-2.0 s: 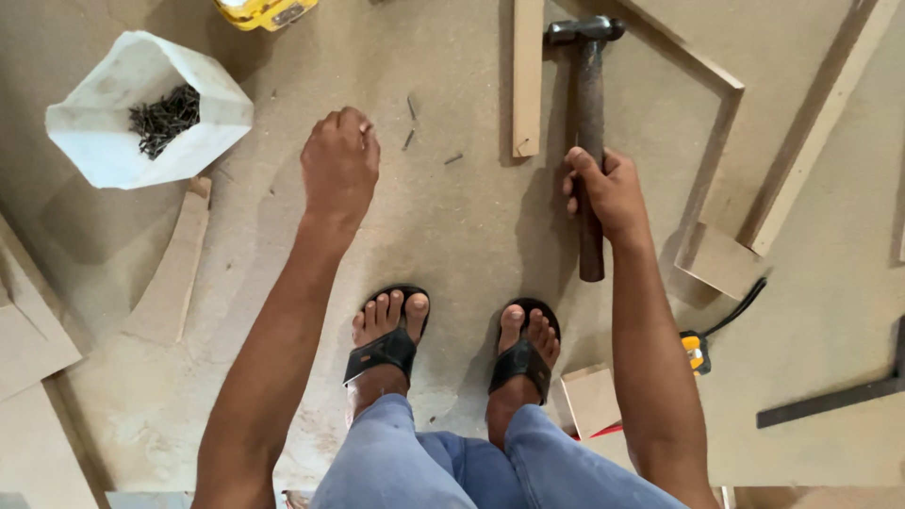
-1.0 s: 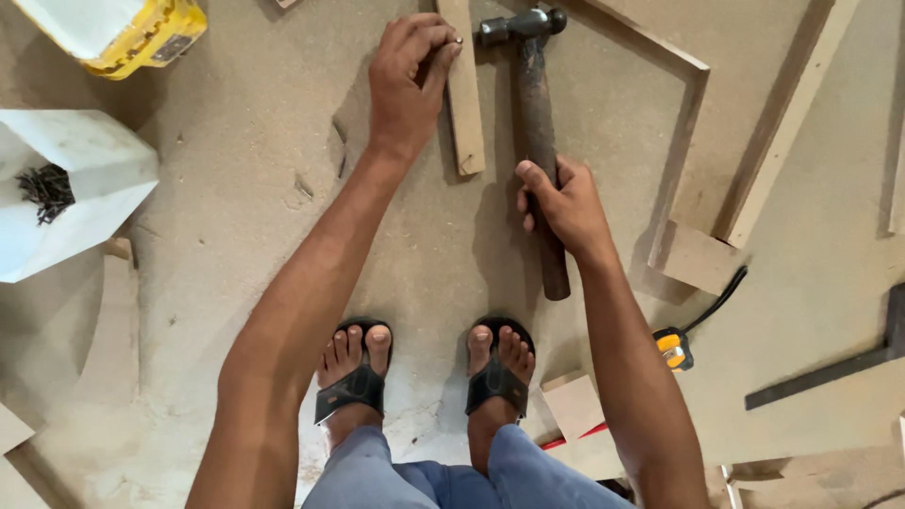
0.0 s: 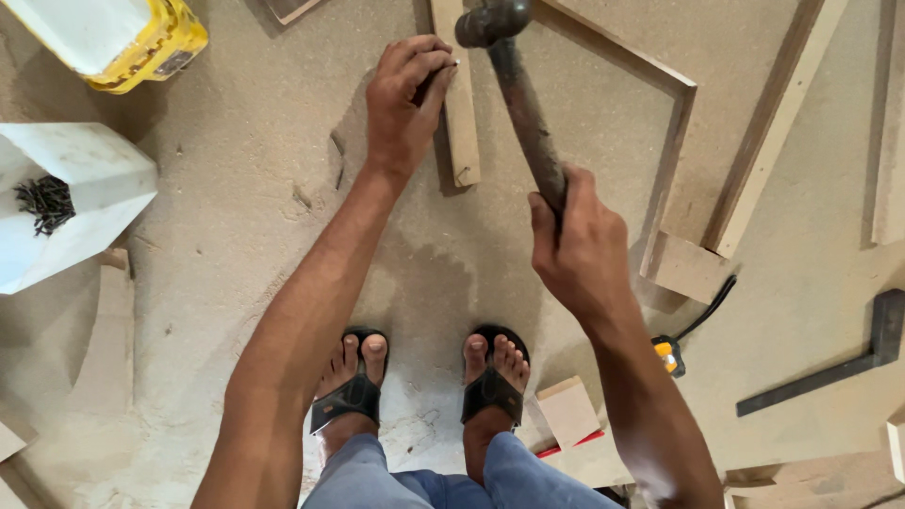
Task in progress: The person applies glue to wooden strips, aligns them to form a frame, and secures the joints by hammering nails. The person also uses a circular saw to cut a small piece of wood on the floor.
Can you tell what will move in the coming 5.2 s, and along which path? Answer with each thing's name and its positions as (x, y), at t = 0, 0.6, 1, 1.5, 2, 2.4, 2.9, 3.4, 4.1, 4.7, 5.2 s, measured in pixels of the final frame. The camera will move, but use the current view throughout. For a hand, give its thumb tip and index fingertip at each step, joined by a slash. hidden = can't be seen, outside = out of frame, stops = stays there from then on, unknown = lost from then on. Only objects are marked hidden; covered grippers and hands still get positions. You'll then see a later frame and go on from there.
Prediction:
ball-peen hammer with wooden handle: (534, 130) (569, 136) (537, 144) (533, 148) (534, 150) (543, 133) (551, 129) (562, 77) (568, 102) (572, 111) (422, 164)
short wooden strip: (455, 73) (455, 73) (455, 73) (455, 73) (455, 73) (455, 73) (455, 73) (455, 73) (455, 73) (438, 15) (336, 192)
small metal nail: (455, 62) hidden hidden hidden (460, 35) (455, 35) (450, 30) (450, 30) (450, 30) hidden hidden
left hand: (452, 69)/(450, 61) (471, 84)/outside (477, 83)/(442, 6) (471, 62)/(448, 21) (461, 46)/(449, 30) (461, 46)/(447, 36) (477, 61)/outside (479, 63)/outside (479, 55)/outside (449, 13)/outside (348, 214)/(353, 175)
right hand: (533, 199)/(557, 171) (541, 204)/(571, 183) (526, 207)/(546, 183) (524, 213)/(541, 188) (526, 208)/(542, 192) (540, 199)/(562, 175) (545, 200)/(576, 168) (550, 166)/(574, 153) (539, 173)/(569, 163) (566, 166)/(602, 147) (483, 63)/outside

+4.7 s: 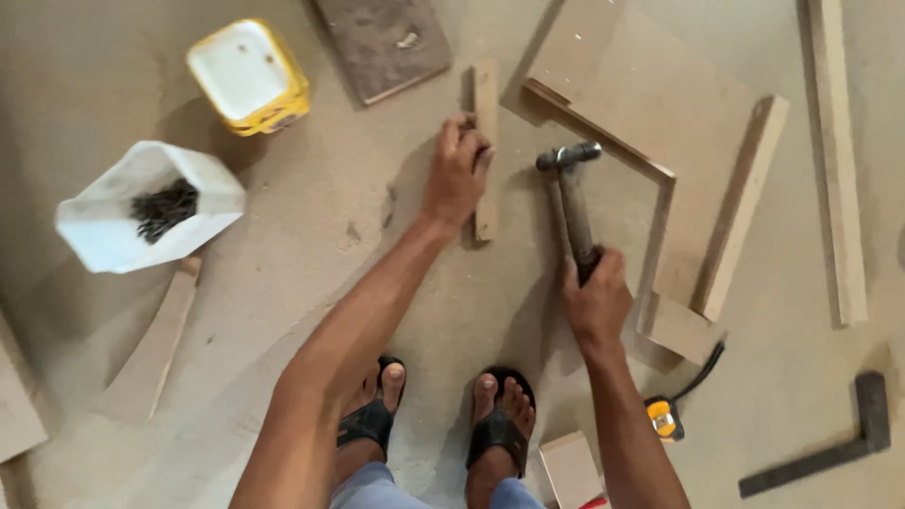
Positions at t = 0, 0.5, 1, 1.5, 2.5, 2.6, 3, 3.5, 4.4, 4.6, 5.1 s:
ball-peen hammer with wooden handle: (577, 219) (593, 239) stops
short wooden strip: (486, 150) (354, 273) (268, 290) (244, 277) (233, 242) (231, 241) (234, 230) (261, 220) (295, 218) (312, 210) (487, 207)
left hand: (492, 151)/(484, 141) (407, 274)/(410, 249) (328, 270)/(345, 246) (312, 260)/(346, 255) (307, 241)/(332, 215) (306, 240)/(333, 215) (304, 230)/(332, 206) (308, 218)/(332, 197) (328, 217)/(357, 214) (342, 210)/(375, 208) (446, 216)/(475, 232)
right hand: (573, 261)/(599, 247) (530, 169)/(539, 126) (319, 163)/(283, 82) (316, 162)/(302, 96) (336, 202)/(304, 169) (343, 205)/(309, 169) (337, 215)/(303, 178) (333, 263)/(316, 214) (388, 372)/(376, 298) (464, 355)/(435, 293) (685, 201)/(659, 169)

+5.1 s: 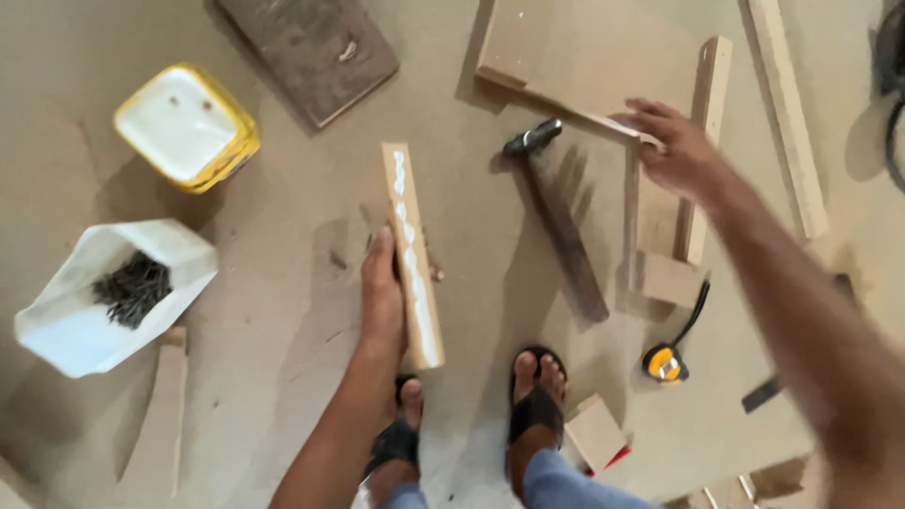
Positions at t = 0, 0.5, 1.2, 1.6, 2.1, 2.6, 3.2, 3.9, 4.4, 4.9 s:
short wooden strip: (412, 254) (484, 201) (489, 200) (490, 222) (531, 193) (545, 188) (577, 132) (611, 107) (596, 93) (591, 95)
left hand: (382, 227)/(419, 235) (425, 203)/(454, 213) (417, 201)/(443, 198) (418, 204)/(448, 214) (462, 181)/(488, 193) (491, 181)/(515, 205) (559, 138)/(542, 146) (523, 127)/(532, 57) (519, 120)/(534, 74) (518, 112)/(532, 77)
right hand: (642, 148)/(611, 115) (637, 128)/(580, 99) (667, 162)/(620, 109) (661, 135)/(641, 120) (640, 152)/(630, 128) (598, 164)/(647, 117) (573, 193)/(591, 150) (627, 145)/(627, 115) (612, 143)/(614, 109) (607, 147)/(608, 109)

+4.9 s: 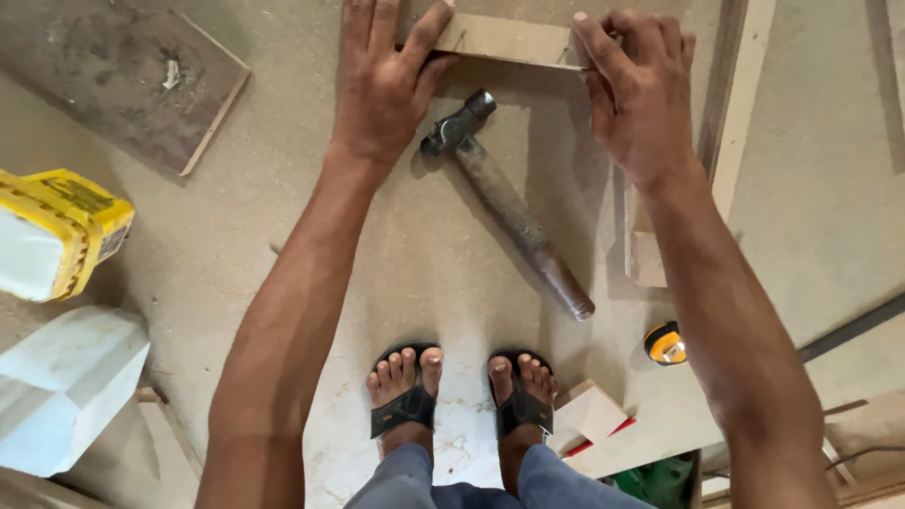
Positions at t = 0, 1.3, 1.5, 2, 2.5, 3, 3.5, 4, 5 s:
ball-peen hammer with wooden handle: (515, 212) (570, 114) (551, 104) (554, 103) (540, 103) (669, 138) (621, 176) (585, 171) (561, 97)
short wooden strip: (529, 42) (544, 60) stops
left hand: (447, 58)/(446, 6) (452, 52)/(437, 27) (453, 51)/(438, 28) (453, 56)/(440, 30) (446, 44)/(441, 22) (452, 57)/(437, 34) (452, 53)/(442, 24) stops
right hand: (595, 79)/(584, 29) (541, 201)/(573, 169) (536, 181)/(563, 157) (542, 179)/(569, 154) (537, 180)/(563, 154) (590, 220)/(614, 198) (597, 204)/(596, 199) (557, 197)/(553, 191) (545, 183)/(572, 157)

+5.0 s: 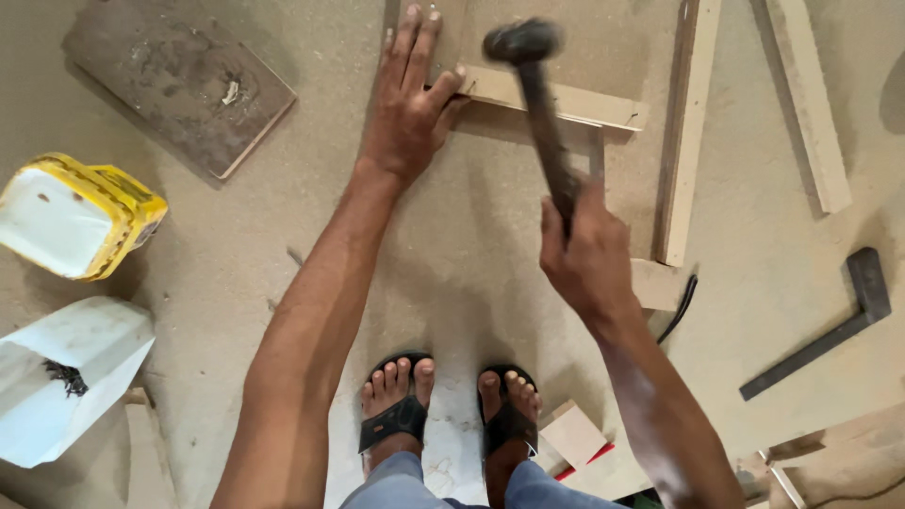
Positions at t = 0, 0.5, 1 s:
ball-peen hammer with wooden handle: (552, 144) (559, 145) (581, 99)
right hand: (548, 205)/(570, 184) (551, 193)/(571, 179) (569, 158)/(595, 145)

